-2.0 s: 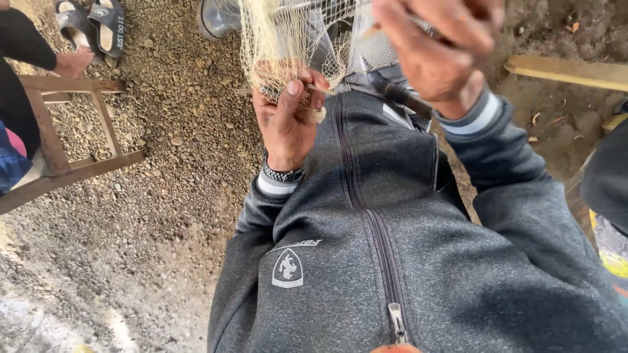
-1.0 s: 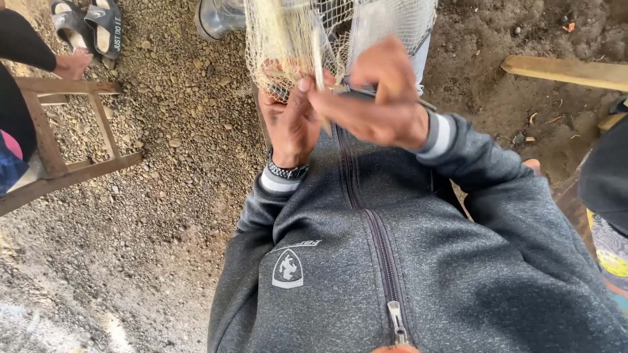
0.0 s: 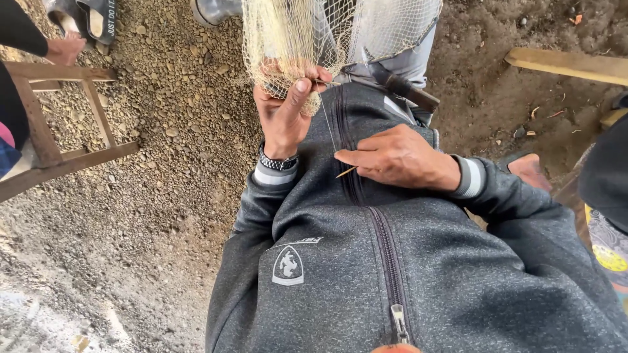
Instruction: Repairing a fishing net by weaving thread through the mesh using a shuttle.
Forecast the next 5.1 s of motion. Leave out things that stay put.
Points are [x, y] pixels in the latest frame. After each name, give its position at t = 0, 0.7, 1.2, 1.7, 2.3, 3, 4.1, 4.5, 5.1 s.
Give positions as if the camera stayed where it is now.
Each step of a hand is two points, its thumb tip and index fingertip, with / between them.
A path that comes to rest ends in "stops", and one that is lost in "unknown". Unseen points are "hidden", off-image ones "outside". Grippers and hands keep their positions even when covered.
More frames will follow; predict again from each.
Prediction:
wooden netting shuttle with thread: [350, 171] [328, 185] [330, 127] [332, 55] [328, 57] hidden [353, 167] [351, 194] [372, 30]
small flat mesh gauge stick: [314, 80] [326, 86] [316, 77] [311, 73] [317, 77] [323, 73] [320, 86] [320, 72] [314, 69]
left hand: [303, 84]/[313, 82] [332, 100]/[328, 85] [302, 75]/[296, 57] [303, 74]/[301, 61] [308, 77]/[303, 57] [313, 76]/[303, 71] [311, 90]/[311, 75] [319, 83]/[316, 70] [299, 68]/[305, 64]
right hand: [355, 167]/[337, 156] [332, 186]/[305, 178] unknown

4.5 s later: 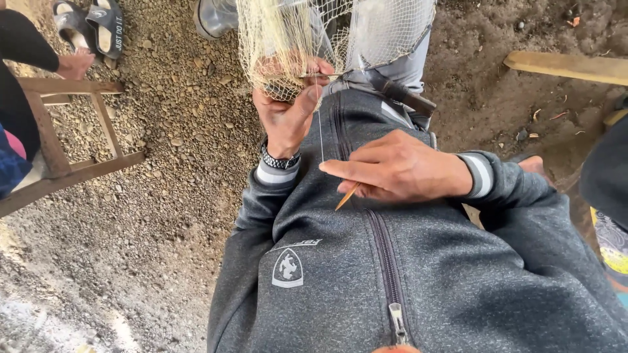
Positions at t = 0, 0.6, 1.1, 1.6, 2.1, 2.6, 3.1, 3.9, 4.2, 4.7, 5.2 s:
cream fishing net: [286, 47] [285, 43] [287, 46] [289, 43] [281, 38] [291, 49] [294, 46] [274, 42] [278, 42] stops
wooden netting shuttle with thread: [349, 193] [365, 34] [330, 59] [302, 83] [341, 136] [367, 169] [331, 162] [407, 30] [332, 39] [315, 51] [311, 54]
small flat mesh gauge stick: [316, 76] [310, 73] [311, 80] [281, 72] [298, 63] [323, 82] [324, 79] [295, 72] [294, 75] [296, 76] [302, 80]
left hand: [315, 87]/[312, 75] [295, 72]/[301, 69] [298, 79]/[300, 72] [313, 86]/[297, 51] [292, 74]/[303, 65] [310, 82]/[324, 89] [305, 77]/[303, 57] [286, 72]/[299, 76] [283, 72]/[291, 82] [284, 74]/[276, 89] [289, 76]/[292, 89]
right hand: [346, 191]/[322, 162] [398, 26]/[378, 10] [341, 54]/[333, 44] [315, 77]/[309, 72] [435, 107]/[428, 66] [370, 162]/[356, 150] [337, 149]/[319, 141] [416, 4]/[360, 25] [333, 38]/[326, 38] [318, 49]/[313, 45] [317, 47]/[308, 48]

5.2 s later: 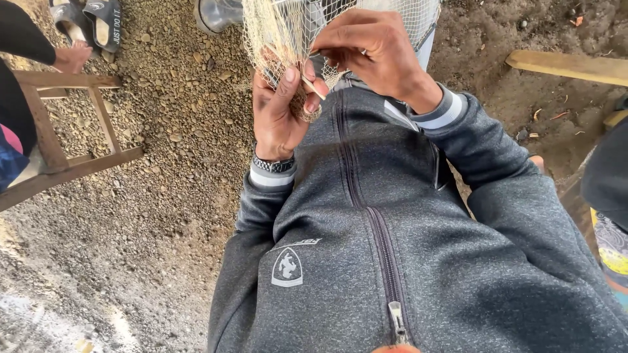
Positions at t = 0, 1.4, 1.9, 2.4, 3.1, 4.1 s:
wooden netting shuttle with thread: [314, 53] [528, 54] [403, 113] [317, 154] [323, 48] [347, 111]
small flat mesh gauge stick: [304, 79] [312, 69] [323, 79] [318, 79] [301, 70] [311, 62]
left hand: [291, 75]/[294, 89] [299, 70]/[310, 77] [321, 87]/[325, 85] [279, 96]/[314, 84] [288, 73]/[307, 73] [304, 65]/[301, 50]
right hand: [321, 46]/[311, 47] outside/[573, 72] [420, 136]/[400, 136] [347, 136]/[322, 136] [335, 39]/[329, 38] [354, 101]/[342, 97]

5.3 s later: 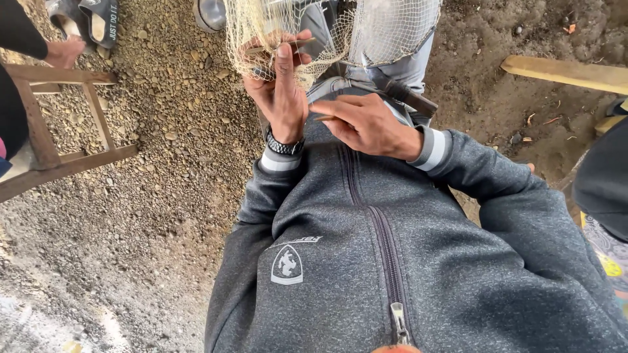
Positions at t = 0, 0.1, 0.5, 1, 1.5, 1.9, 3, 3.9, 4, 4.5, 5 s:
cream fishing net: [278, 34] [278, 35] [283, 43] [288, 45] [284, 41] [290, 46] [290, 48] [295, 44] [294, 46] [297, 44] [302, 38]
wooden netting shuttle with thread: [326, 118] [334, 126] [321, 136] [319, 130] [328, 157] [319, 158] [312, 177] [335, 47] [332, 51] [330, 55] [316, 76]
small flat mesh gauge stick: [294, 43] [293, 48] [298, 68] [306, 73] [309, 66] [320, 75] [321, 73] [319, 76] [319, 76] [323, 74] [323, 71]
left hand: [283, 53]/[287, 43] [283, 59]/[285, 50] [294, 74]/[303, 74] [300, 77]/[306, 70] [297, 72]/[313, 68] [305, 77]/[313, 85] [326, 88]/[328, 68] [309, 75]/[311, 71] [309, 75]/[310, 74] [314, 71]/[317, 64] [323, 75]/[329, 54]
right hand: [326, 117]/[314, 107] [331, 122]/[316, 114] [332, 129]/[316, 121] [327, 118]/[318, 110] [329, 166]/[319, 129] [323, 158]/[314, 130] [327, 177]/[316, 150] [357, 22]/[347, 30] [353, 28]/[343, 34] [349, 37]/[340, 34] [330, 63]/[320, 61]

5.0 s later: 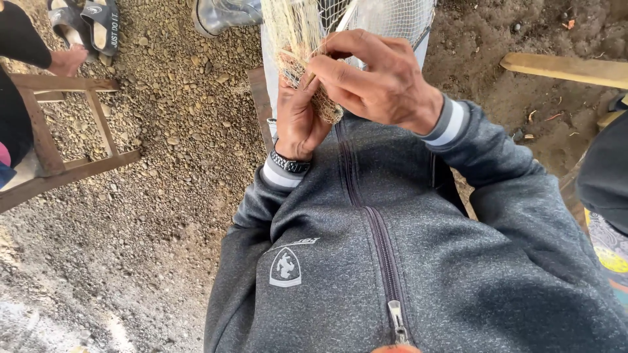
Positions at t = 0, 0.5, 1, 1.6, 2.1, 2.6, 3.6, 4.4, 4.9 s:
wooden netting shuttle with thread: [310, 78] [328, 69] [329, 133] outside [421, 51] [407, 100] [357, 111] [378, 63] [485, 39]
small flat mesh gauge stick: [317, 74] [317, 71] [317, 68] [310, 50] [316, 53] [316, 52] [326, 84] [317, 74] [319, 77]
left hand: [318, 77]/[324, 56] [317, 85]/[335, 77] [305, 63]/[321, 60] [303, 53]/[312, 50] [313, 60]/[297, 42] [305, 57]/[316, 69] [319, 85]/[313, 61] [302, 74]/[312, 68] [303, 77]/[310, 75]
right hand: [323, 65]/[313, 63] [323, 108]/[316, 115] [319, 176]/[325, 176] [382, 25]/[454, 28] [418, 46]/[401, 52] [419, 94]/[404, 103] [347, 105]/[343, 97] [366, 8]/[348, 13] [453, 55]/[446, 55]

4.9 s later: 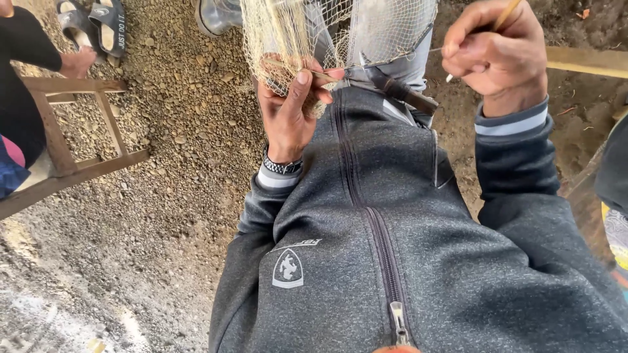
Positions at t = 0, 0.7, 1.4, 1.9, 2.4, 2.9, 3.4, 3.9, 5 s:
cream fishing net: [287, 47] [280, 43] [281, 43] [280, 41] [286, 45] [291, 50] [291, 40] [294, 42] [276, 33]
wooden netting shuttle with thread: [491, 31] [328, 46] [320, 62] [601, 76] [404, 129] [305, 156] [336, 118] [312, 142] [446, 77]
small flat mesh gauge stick: [318, 75] [302, 73] [294, 63] [311, 60] [315, 75] [325, 75] [317, 58] [324, 72] [283, 48]
left hand: [302, 75]/[309, 72] [290, 73]/[299, 75] [301, 77]/[296, 91] [301, 60]/[312, 58] [309, 75]/[307, 67] [297, 93]/[310, 61] [314, 65]/[315, 56] [316, 82]/[325, 68] [293, 49]/[295, 69]
right hand: [457, 49]/[450, 50] [333, 42]/[323, 40] [328, 61]/[324, 43] [579, 83]/[599, 55] [389, 150]/[370, 140] [324, 159]/[300, 141] [346, 129]/[329, 116] [338, 146]/[317, 128] [464, 36]/[439, 55]

